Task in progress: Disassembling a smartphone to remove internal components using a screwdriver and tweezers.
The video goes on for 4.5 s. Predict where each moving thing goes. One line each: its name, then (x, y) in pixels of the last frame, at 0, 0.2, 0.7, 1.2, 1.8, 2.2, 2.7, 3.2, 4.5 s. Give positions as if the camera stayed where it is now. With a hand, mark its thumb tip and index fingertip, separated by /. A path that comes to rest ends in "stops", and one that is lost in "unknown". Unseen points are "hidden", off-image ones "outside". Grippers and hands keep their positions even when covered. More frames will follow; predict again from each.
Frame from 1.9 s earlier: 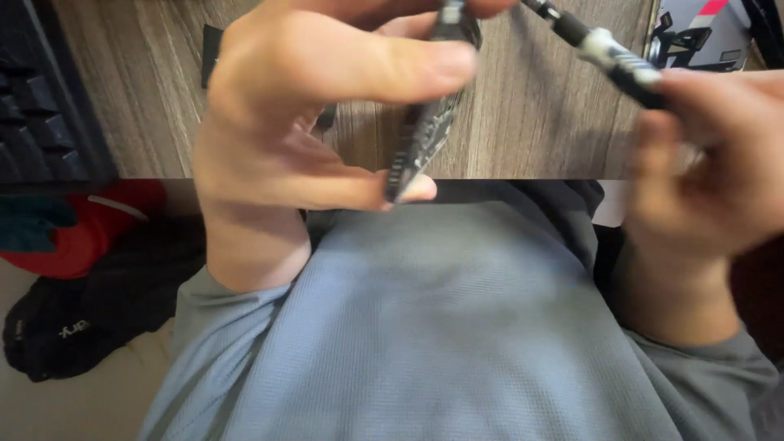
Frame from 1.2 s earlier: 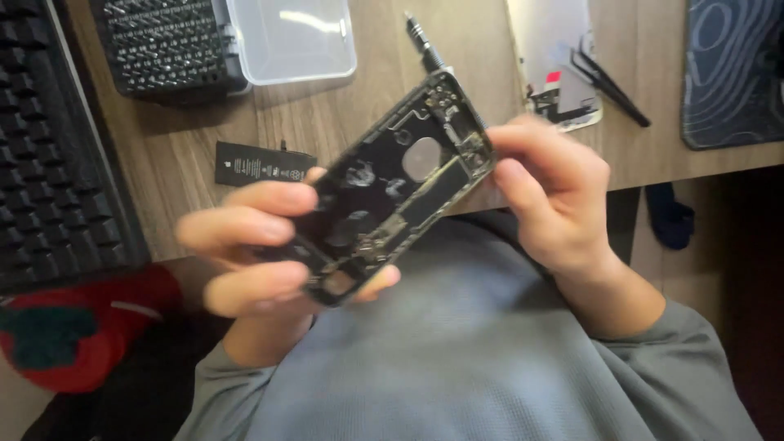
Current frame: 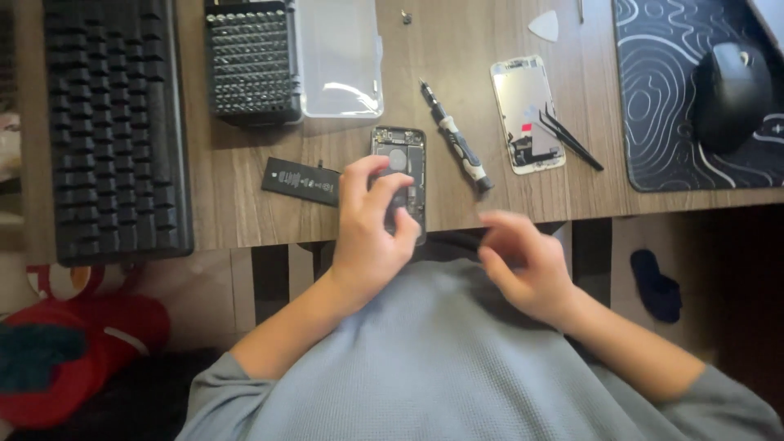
opened smartphone chassis: (401, 181) (412, 176) (417, 166) stops
left hand: (397, 210)/(407, 183) (423, 213)/(425, 191) (311, 289)/(311, 269) (305, 289)/(305, 272) (311, 290)/(312, 278) (365, 204)/(372, 204) (399, 154)/(399, 148) (404, 157)/(403, 149) (427, 213)/(426, 181)
right hand: (486, 253)/(486, 221) (520, 278)/(515, 258) (569, 268)/(567, 256) (555, 277)/(558, 262) (560, 273)/(559, 261) (590, 177)/(581, 175) (555, 126)/(547, 130) (546, 130)/(539, 130) (578, 118)/(588, 97)

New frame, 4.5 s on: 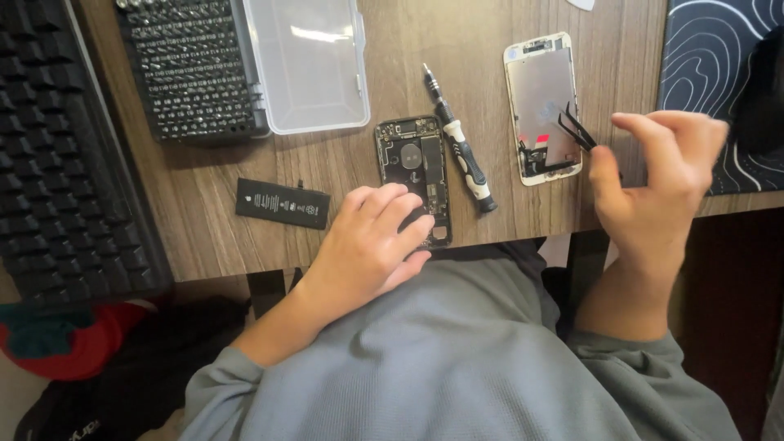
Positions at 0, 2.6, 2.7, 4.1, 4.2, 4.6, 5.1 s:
opened smartphone chassis: (414, 181) (422, 168) (422, 169) (421, 164) stops
black curved tweezers: (589, 142) hidden hidden (468, 133) (469, 129) (461, 129) (460, 133)
left hand: (423, 248)/(423, 224) (399, 177)/(402, 178) (397, 177)/(401, 178) (394, 175)/(400, 181) (393, 175)/(400, 180) (393, 166)/(401, 177) (393, 167)/(400, 179)

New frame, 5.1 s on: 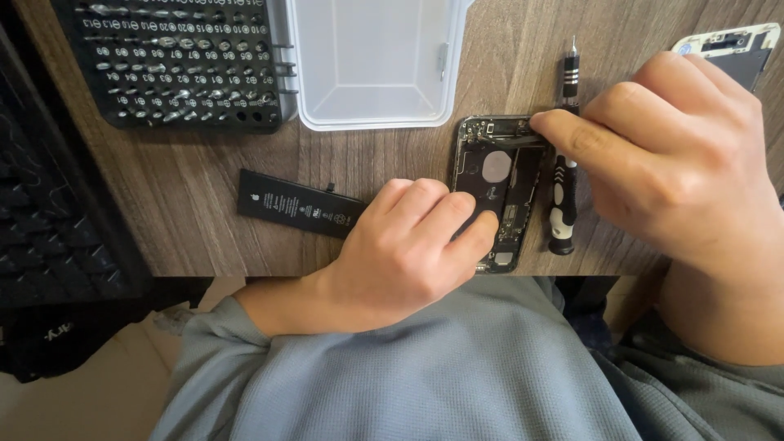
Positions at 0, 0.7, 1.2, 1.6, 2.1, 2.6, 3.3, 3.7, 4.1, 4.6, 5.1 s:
right hand: (595, 99)/(541, 114) (605, 95)/(540, 110) (601, 100)/(549, 112) (607, 134)/(541, 123) (589, 138)/(551, 114) (564, 128)/(530, 116) (579, 128)/(545, 106) (563, 127)/(537, 110) (575, 125)/(535, 116) (570, 129)/(533, 119) (565, 131)/(533, 109)

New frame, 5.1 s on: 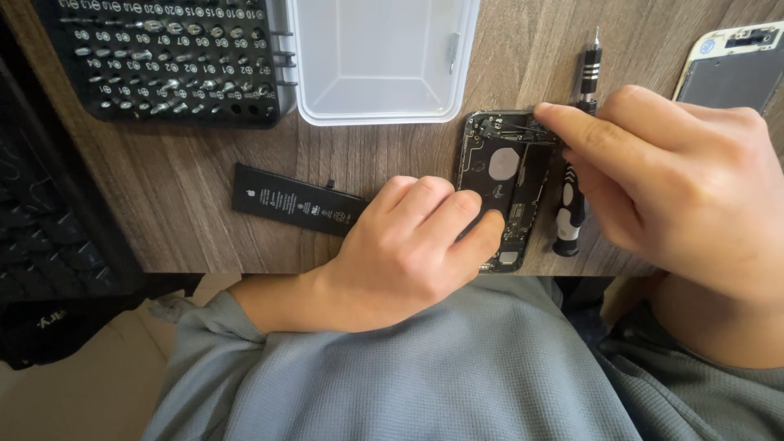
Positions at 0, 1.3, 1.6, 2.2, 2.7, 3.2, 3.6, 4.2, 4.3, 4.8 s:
black curved tweezers: (554, 136) (546, 134) (552, 134) (579, 129) (603, 115) (604, 119) (596, 120) stops
left hand: (476, 206)/(479, 224) (476, 201)/(484, 218) (474, 201)/(484, 218) (480, 206)/(485, 220) (438, 127)/(469, 132) (468, 125)/(466, 144) (454, 124)/(465, 147) (461, 144)/(461, 152) (465, 145)/(461, 156) (482, 141)/(472, 129)
right hand: (579, 130)/(546, 105) (603, 112)/(546, 104) (601, 116)/(551, 104) (608, 120)/(570, 94) (634, 114)/(600, 78) (637, 116)/(604, 83) (624, 120)/(589, 87) (619, 124)/(590, 84) (619, 122)/(591, 85) (615, 119)/(588, 86)

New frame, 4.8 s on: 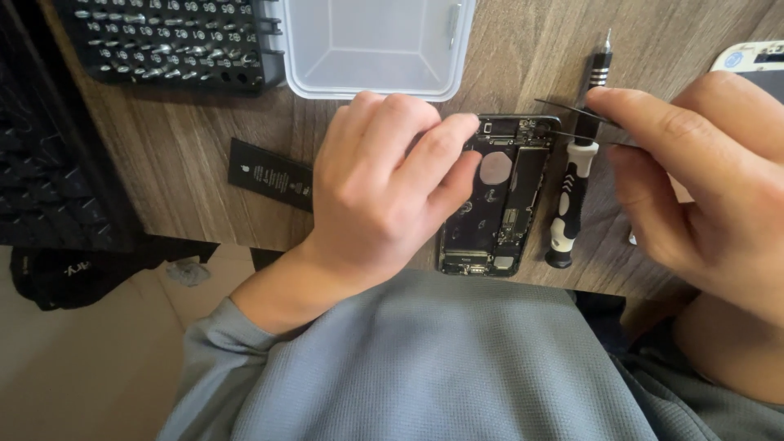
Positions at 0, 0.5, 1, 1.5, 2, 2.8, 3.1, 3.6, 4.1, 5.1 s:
opened smartphone chassis: (495, 194) (497, 196) (488, 193) stops
black curved tweezers: (600, 129) (602, 128) (546, 169) (533, 168) (533, 161) (536, 162) (550, 162) (542, 160) (542, 158) (548, 156)
left hand: (473, 139)/(467, 126) (473, 130)/(465, 135) (444, 164)/(425, 147) (444, 159)/(419, 151) (447, 159)/(422, 149) (447, 158)/(419, 152) (445, 161)/(421, 150) (446, 159)/(421, 151) stops
right hand: (627, 130)/(603, 92) (626, 130)/(604, 89) (564, 169)/(548, 136) (544, 168)/(535, 136) (569, 150)/(533, 131) (575, 144)/(535, 131) (583, 146)/(544, 127) (569, 154)/(538, 135) (571, 150)/(539, 131) (578, 144)/(542, 127)

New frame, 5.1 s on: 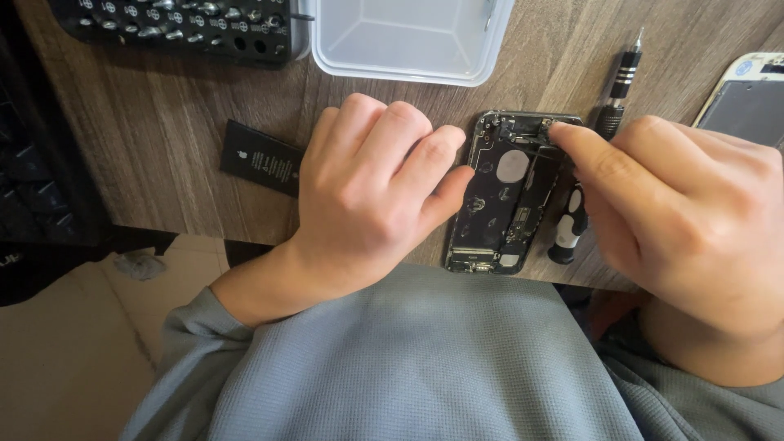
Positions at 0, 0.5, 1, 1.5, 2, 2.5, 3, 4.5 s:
black curved tweezers: (564, 154) (554, 155) (551, 157) (586, 162) (590, 163) (602, 161) (594, 156) (557, 153)
left hand: (470, 149)/(444, 143) (449, 134)/(480, 140) (451, 132)/(475, 140) (460, 152)/(460, 146) (457, 157)/(450, 162) (462, 155)/(457, 154) (468, 152)/(458, 155) (468, 145)/(454, 143)
right hand: (596, 144)/(559, 125) (606, 145)/(554, 137) (598, 143)/(552, 136) (612, 153)/(582, 134) (621, 157)/(588, 128) (624, 161)/(594, 132) (623, 148)/(592, 126) (607, 139)/(554, 131)

